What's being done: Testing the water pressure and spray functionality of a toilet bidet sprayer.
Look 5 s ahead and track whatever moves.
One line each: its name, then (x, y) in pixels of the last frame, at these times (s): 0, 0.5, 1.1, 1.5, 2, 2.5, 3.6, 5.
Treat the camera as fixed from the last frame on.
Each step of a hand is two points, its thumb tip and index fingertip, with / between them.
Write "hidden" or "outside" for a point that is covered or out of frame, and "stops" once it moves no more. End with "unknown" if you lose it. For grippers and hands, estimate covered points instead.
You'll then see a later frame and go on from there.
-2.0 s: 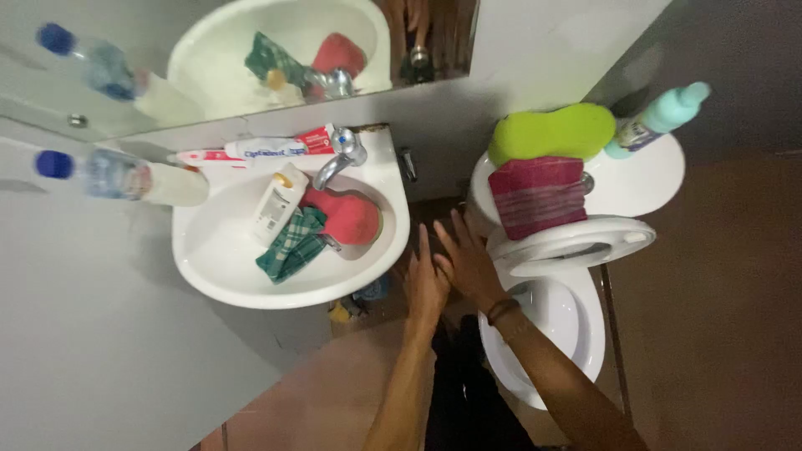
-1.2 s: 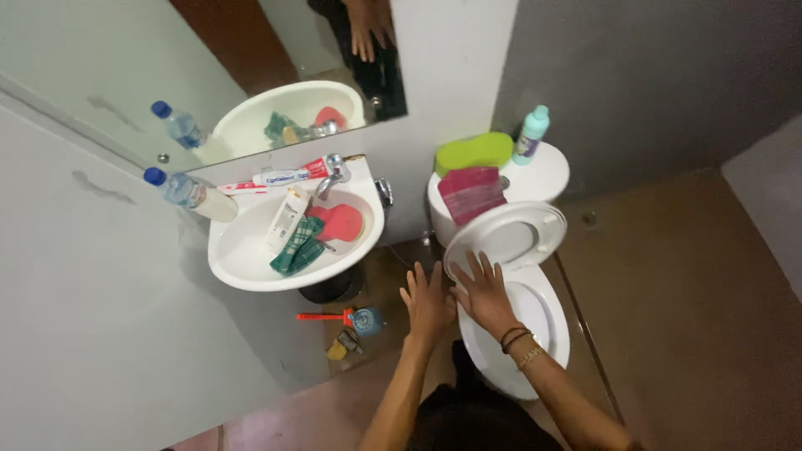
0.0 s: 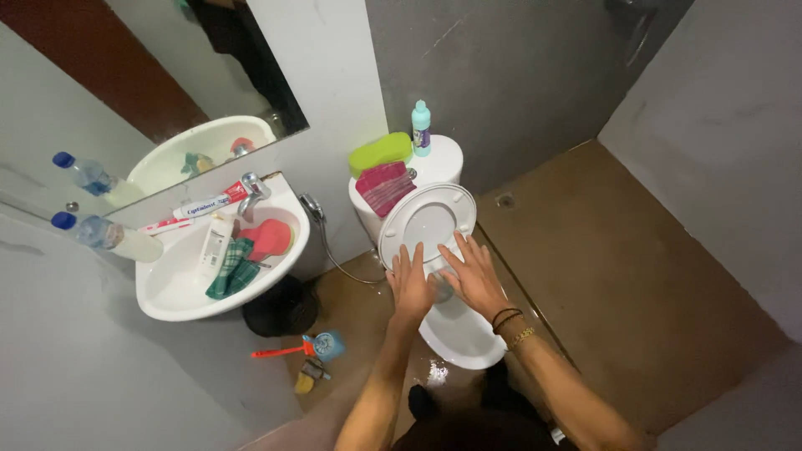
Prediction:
left hand: (430, 277)/(418, 244) (453, 255)/(433, 225) (461, 251)/(437, 224) (457, 248)/(436, 222) (454, 244)/(436, 215) (444, 234)/(430, 203) (423, 208)/(418, 179) (424, 220)/(420, 199)
right hand: (443, 274)/(440, 246) (460, 252)/(454, 226) (473, 236)/(463, 213) (471, 234)/(461, 209) (465, 228)/(456, 204) (456, 217)/(450, 192) (435, 199)/(427, 171) (441, 199)/(430, 174)

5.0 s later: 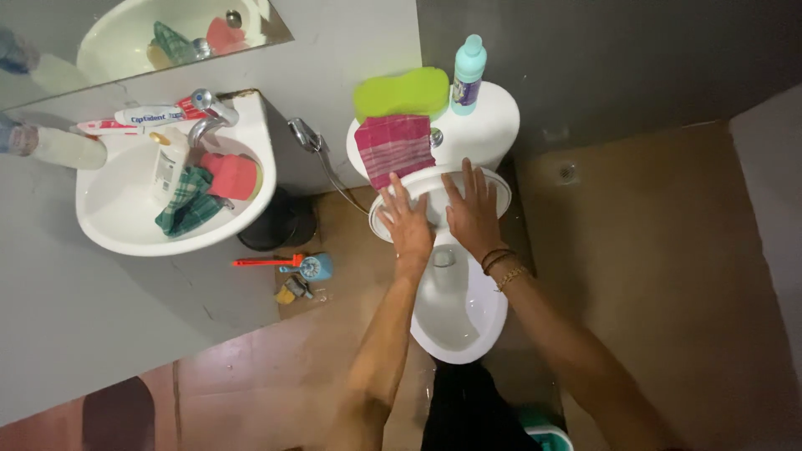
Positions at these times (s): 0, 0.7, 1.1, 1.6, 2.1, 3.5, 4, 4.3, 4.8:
white toilet seat ring: (440, 205) (440, 205) (440, 204) (440, 206) (441, 207) (437, 215) (434, 215) (436, 216) (440, 225)
left hand: (420, 225)/(424, 195) (427, 217)/(422, 178) (423, 212)/(423, 178) (428, 221)/(425, 177) (426, 228)/(429, 181) (436, 234)/(429, 197) (436, 224)/(427, 205) (437, 224)/(429, 206) (437, 238)/(434, 222)
right hand: (449, 210)/(446, 174) (447, 209)/(448, 175) (444, 209)/(443, 177) (440, 220)/(444, 187) (445, 226)/(444, 190) (436, 236)/(439, 204) (441, 226)/(438, 207) (446, 230)/(439, 210) (449, 247)/(443, 226)

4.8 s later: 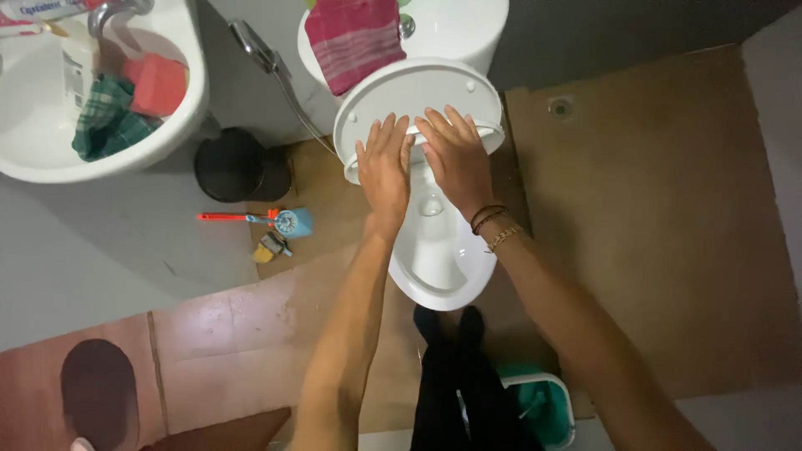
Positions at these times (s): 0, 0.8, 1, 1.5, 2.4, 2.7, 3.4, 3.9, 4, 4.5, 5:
white toilet seat ring: (422, 147) (433, 167) (434, 169) (433, 169) (433, 161) (430, 160) (430, 171) (434, 201) (434, 204) (438, 224) (439, 241)
left hand: (410, 138)/(406, 118) (423, 165)/(416, 147) (423, 167)/(417, 149) (424, 168)/(419, 152) (420, 146)/(416, 131) (420, 153)/(414, 136) (424, 171)/(418, 155) (429, 223)/(430, 201) (427, 227)/(430, 206) (437, 255)/(437, 235) (444, 283)/(439, 257)
right hand: (425, 147)/(416, 120) (435, 165)/(431, 150) (436, 164)/(434, 152) (437, 166)/(434, 152) (434, 147)/(432, 132) (434, 154)/(430, 136) (435, 171)/(431, 157) (449, 215)/(438, 202) (447, 219)/(439, 206) (449, 250)/(444, 236) (455, 282)/(455, 254)

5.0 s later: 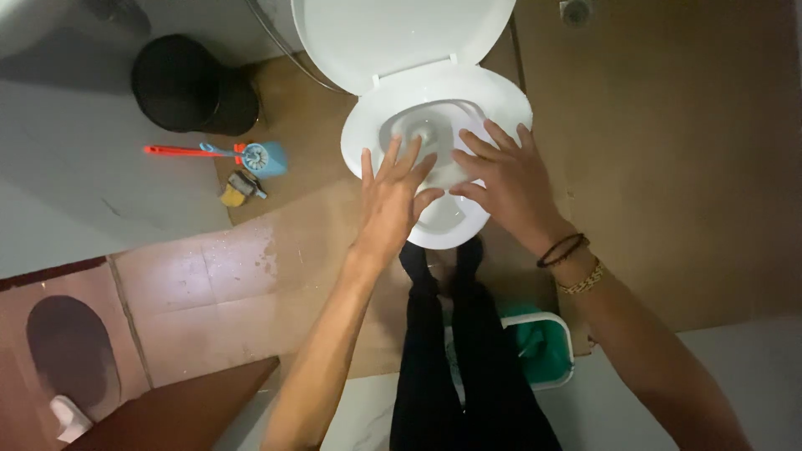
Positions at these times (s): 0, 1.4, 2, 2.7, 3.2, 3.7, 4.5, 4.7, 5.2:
white toilet seat ring: (435, 137) (430, 186) (427, 183) (428, 173) (428, 168) (424, 170) (420, 176) (420, 178) (420, 190)
left hand: (439, 194)/(434, 160) (445, 279)/(443, 222) (442, 274)/(445, 229) (449, 274)/(444, 229) (448, 265)/(444, 225) (448, 270)/(441, 230) (436, 273)/(432, 236) (441, 274)/(428, 237) (436, 280)/(428, 246)
right hand: (454, 192)/(456, 156) (454, 276)/(448, 224) (455, 278)/(450, 223) (454, 276)/(451, 224) (455, 272)/(453, 227) (447, 271)/(443, 242) (447, 268)/(439, 246) (447, 270)/(440, 245) (447, 277)/(443, 247)

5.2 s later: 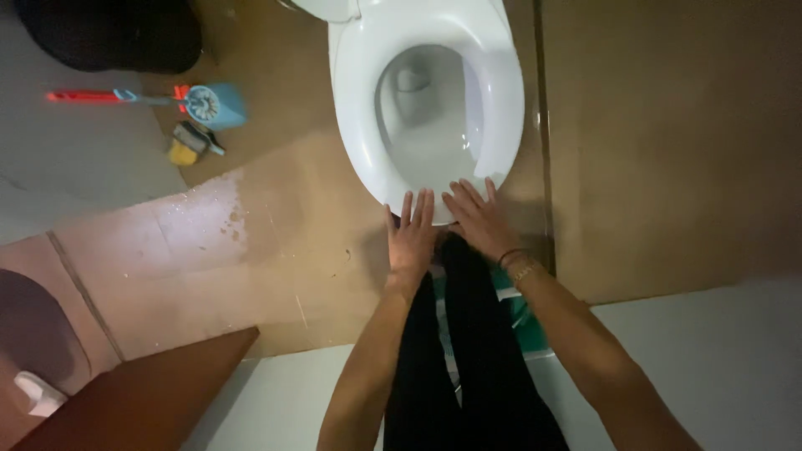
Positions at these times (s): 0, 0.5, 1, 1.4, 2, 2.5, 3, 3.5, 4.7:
left hand: (438, 229)/(429, 193) (445, 250)/(422, 207) (451, 359)/(407, 301) outside outside unknown
right hand: (449, 226)/(445, 193) (453, 253)/(450, 216) (454, 356)/(469, 302) outside outside outside/(296, 356) unknown

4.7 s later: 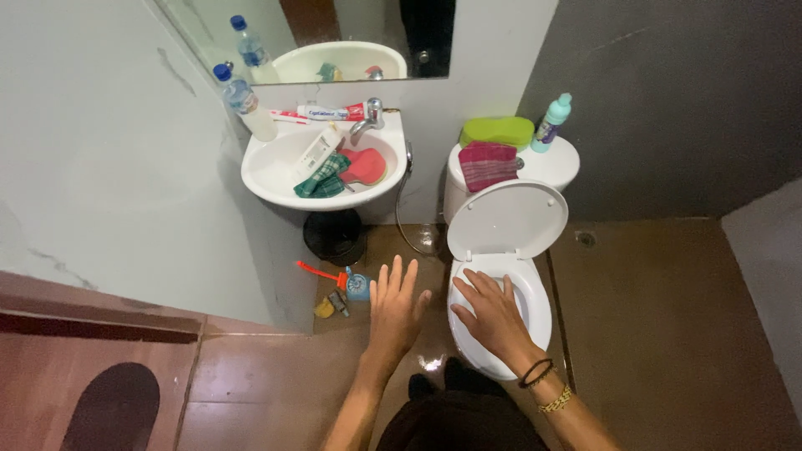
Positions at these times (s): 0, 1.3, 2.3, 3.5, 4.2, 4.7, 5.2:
left hand: (427, 295)/(412, 261) (412, 226)/(405, 195) (422, 197)/(422, 164) (428, 167)/(422, 142) (415, 171)/(408, 153) (406, 173)/(400, 152) (404, 178)/(396, 162)
right hand: (456, 311)/(457, 281) (428, 222)/(429, 192) (429, 187)/(437, 165) (431, 153)/(440, 137) (416, 159)/(425, 145) (413, 168)/(418, 157) (406, 159)/(408, 142)

